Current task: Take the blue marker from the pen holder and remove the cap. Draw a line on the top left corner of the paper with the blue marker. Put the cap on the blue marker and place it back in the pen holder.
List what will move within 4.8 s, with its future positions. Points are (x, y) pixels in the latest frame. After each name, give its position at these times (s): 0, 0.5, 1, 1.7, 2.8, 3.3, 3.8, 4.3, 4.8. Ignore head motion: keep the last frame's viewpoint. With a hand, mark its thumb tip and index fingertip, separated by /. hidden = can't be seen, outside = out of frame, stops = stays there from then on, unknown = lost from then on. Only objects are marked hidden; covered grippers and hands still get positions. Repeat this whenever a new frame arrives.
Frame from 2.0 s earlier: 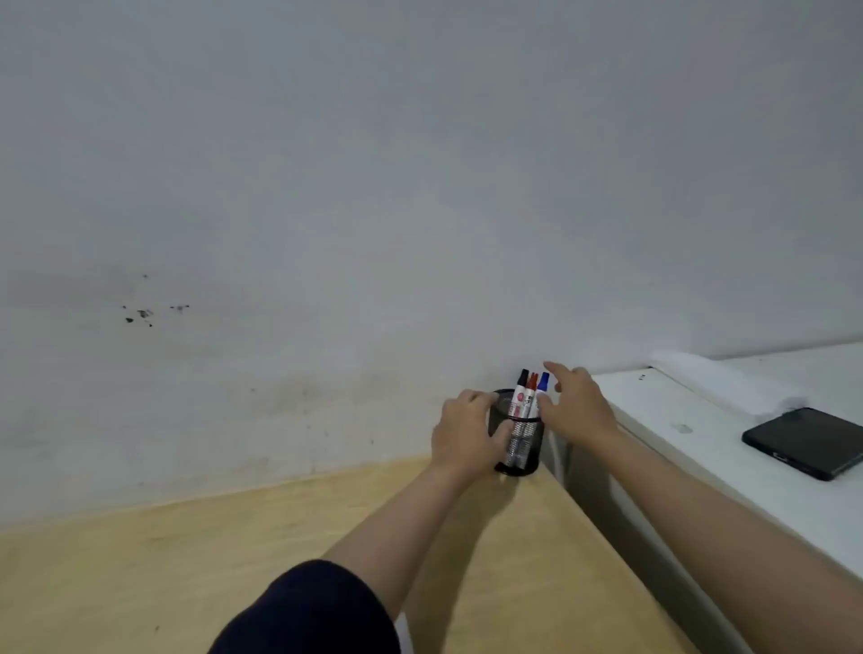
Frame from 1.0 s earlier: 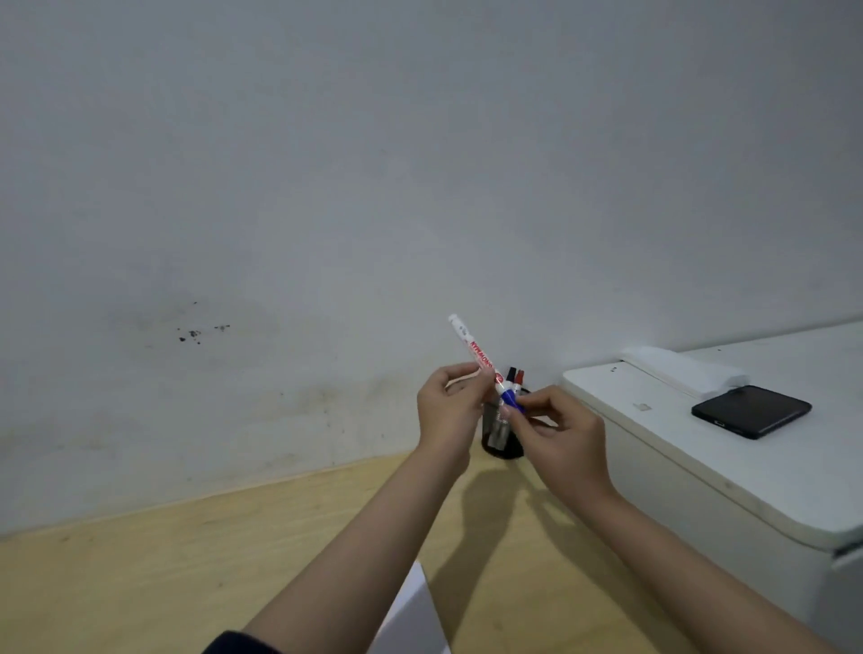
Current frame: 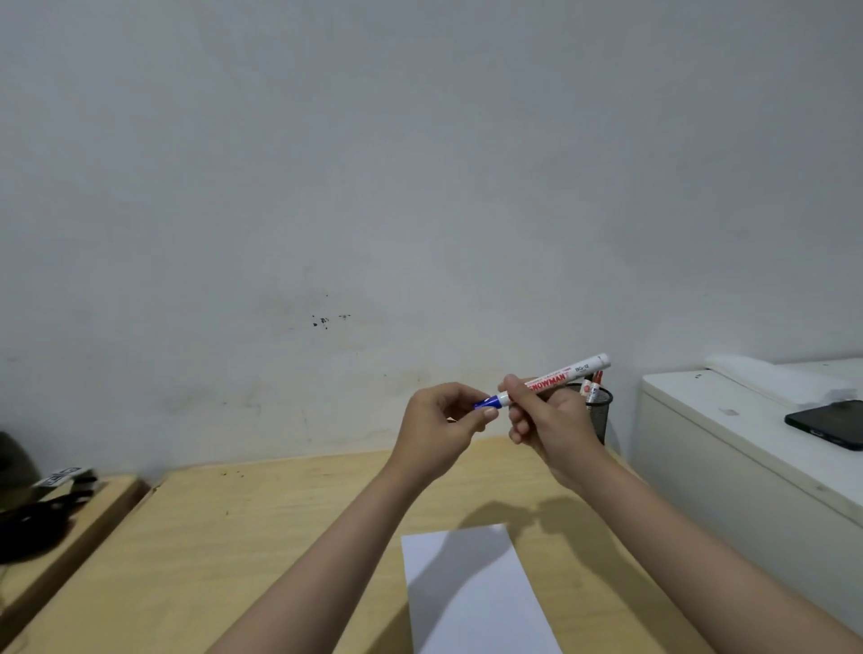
blue marker with white barrel: (543, 383) (535, 417) (506, 472) (450, 502) (450, 518) (484, 498) (502, 470) (513, 466) (466, 454)
blue marker cap: (487, 403) (433, 441) (413, 502) (412, 505) (412, 505) (412, 505) (428, 465) (440, 467) (436, 437)
left hand: (492, 410)/(495, 405) (426, 441)/(434, 436) (415, 513)/(414, 508) (418, 583)/(402, 561) (418, 584)/(406, 572) (406, 510)/(425, 485) (423, 469)/(428, 464) (437, 470)/(441, 461) (445, 434)/(447, 435)
right hand: (505, 379)/(498, 391) (494, 422)/(484, 413) (466, 482)/(461, 478) (414, 518)/(412, 516) (418, 536)/(412, 535) (450, 493)/(442, 491) (460, 469)/(451, 459) (458, 472)/(448, 460) (480, 456)/(487, 447)

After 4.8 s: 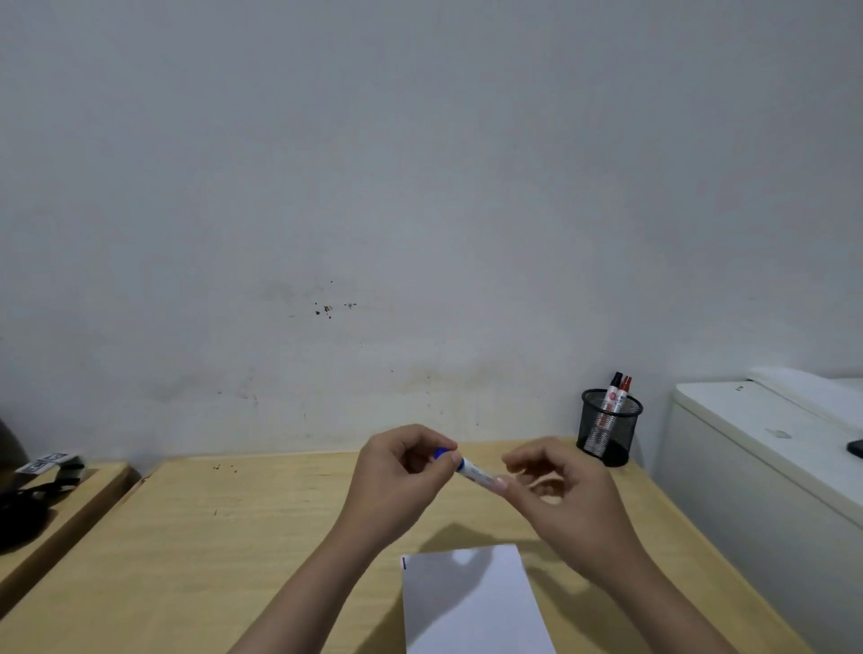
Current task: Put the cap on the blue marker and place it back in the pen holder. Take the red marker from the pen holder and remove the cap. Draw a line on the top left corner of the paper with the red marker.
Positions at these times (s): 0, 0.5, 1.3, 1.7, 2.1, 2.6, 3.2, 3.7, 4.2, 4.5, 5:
blue marker with white barrel: (479, 476) (649, 384) (621, 411) stops
blue marker cap: (445, 456) (670, 343) (634, 383) stops
red marker with white barrel: (611, 417) (611, 417) (611, 417) (628, 383) (586, 374) (560, 420) (526, 451) (533, 484) (515, 514) (477, 516) (455, 536)
red marker cap: (626, 383) (626, 383) (626, 383) (640, 351) (611, 419) (486, 443) (449, 480) (401, 497) (402, 522) stops
left hand: (455, 451)/(458, 453) (594, 391)/(583, 387) (617, 396)/(596, 402) (604, 377)/(607, 401) (586, 376)/(592, 379) (514, 457)/(504, 434) (438, 469)/(456, 487) (396, 504)/(403, 493) (391, 521)/(390, 496) (415, 599)/(400, 578) (417, 604)/(404, 584)
right hand: (496, 481)/(505, 471) (652, 363)/(670, 328) (618, 386)/(627, 378) (630, 355)/(638, 353) (608, 440)/(621, 427) (551, 403)/(542, 413) (469, 465)/(463, 468) (483, 487)/(477, 484) (468, 516)/(463, 509) (433, 520)/(430, 515) (423, 549)/(417, 553)

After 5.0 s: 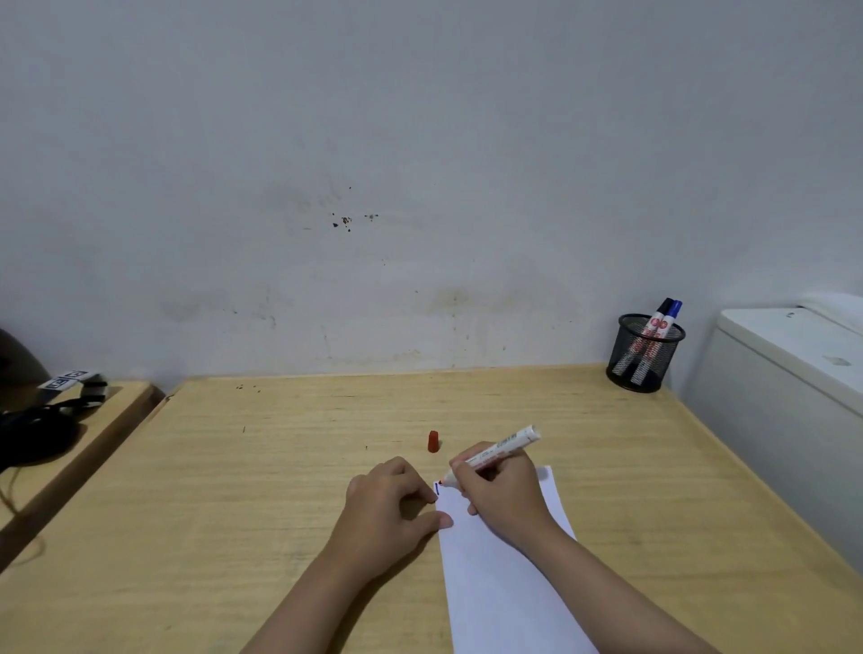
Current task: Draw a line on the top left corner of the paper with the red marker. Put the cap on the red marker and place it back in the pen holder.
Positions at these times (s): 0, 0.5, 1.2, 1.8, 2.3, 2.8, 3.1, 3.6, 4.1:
red marker with white barrel: (489, 456) (485, 458) (523, 445) (564, 412) (606, 416) (542, 381) (621, 377) (713, 283) (662, 338)
red marker cap: (433, 441) (433, 441) (433, 441) (475, 401) (505, 405) (510, 361) (601, 325) (747, 246) (678, 313)
left hand: (455, 517)/(439, 499) (456, 516)/(441, 503) (429, 449)/(440, 430) (469, 404)/(478, 396) (507, 409)/(511, 400) (509, 349)/(511, 357) (610, 301)/(604, 319) (654, 321)/(636, 312) (660, 324)/(639, 315)
right hand: (458, 467)/(453, 470) (455, 467)/(455, 475) (485, 443)/(476, 444) (517, 399)/(510, 399) (538, 410)/(526, 401) (555, 384)/(564, 373) (600, 358)/(602, 306) (720, 265)/(753, 236) (656, 313)/(667, 293)

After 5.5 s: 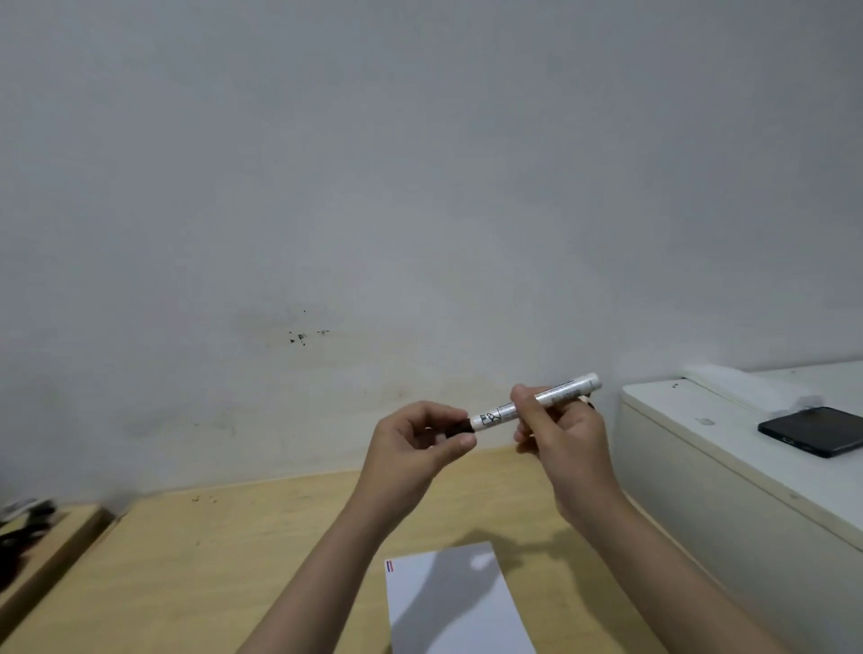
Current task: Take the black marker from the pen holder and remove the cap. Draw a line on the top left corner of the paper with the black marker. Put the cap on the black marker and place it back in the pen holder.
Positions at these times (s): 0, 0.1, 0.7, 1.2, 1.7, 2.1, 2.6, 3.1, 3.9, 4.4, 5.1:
black marker with white barrel: (523, 405) (517, 410) (505, 439) (507, 466) (474, 504) (439, 528) (439, 545) (440, 544) (466, 527) (494, 481) (506, 472)
black marker cap: (457, 429) (448, 434) (430, 452) (382, 503) (376, 542) (383, 534) (383, 534) (383, 534) (386, 532) (410, 481) (431, 474)
left hand: (473, 438)/(470, 422) (457, 445)/(453, 431) (419, 449)/(438, 450) (376, 503)/(381, 503) (379, 551)/(368, 534) (395, 596)/(380, 567) (394, 599)/(386, 570) (394, 598)/(387, 570) (381, 535)/(401, 529) (404, 482)/(410, 473) (426, 475)/(431, 465)
right hand: (514, 388)/(514, 401) (504, 394)/(503, 406) (464, 440)/(459, 442) (466, 466)/(462, 467) (434, 504)/(430, 497) (402, 538)/(399, 540) (407, 556)/(401, 557) (410, 557)/(412, 568) (432, 522)/(426, 521) (453, 474)/(445, 471) (454, 471)/(448, 465)

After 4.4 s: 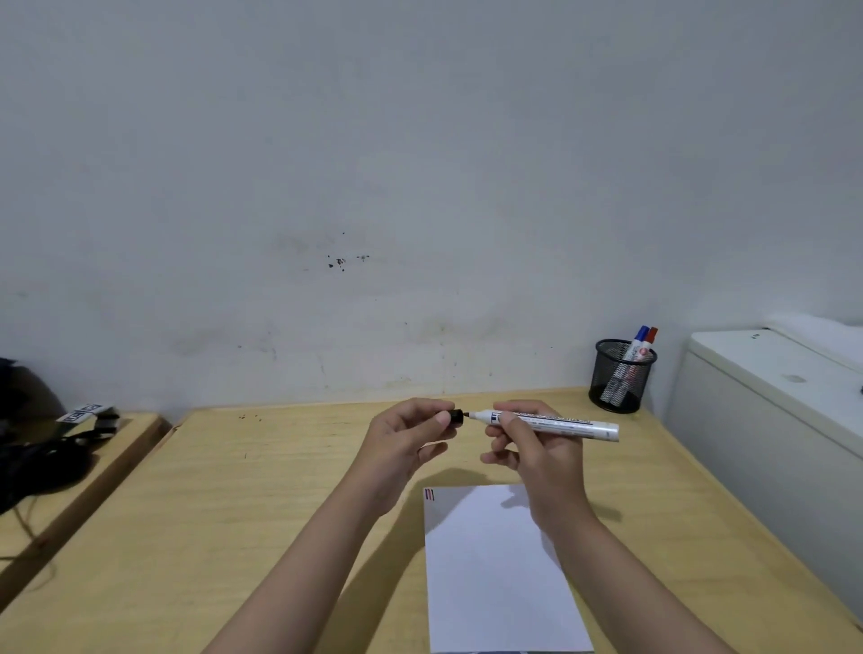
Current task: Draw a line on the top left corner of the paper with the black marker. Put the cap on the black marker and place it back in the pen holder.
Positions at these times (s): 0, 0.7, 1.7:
black marker with white barrel: (543, 425) (566, 419) (687, 320)
black marker cap: (454, 418) (481, 414) (712, 280)
left hand: (448, 419)/(455, 410) (475, 414)/(481, 404) (618, 344)/(601, 337)
right hand: (501, 414)/(494, 411) (508, 413)/(501, 405) (684, 302)/(718, 268)

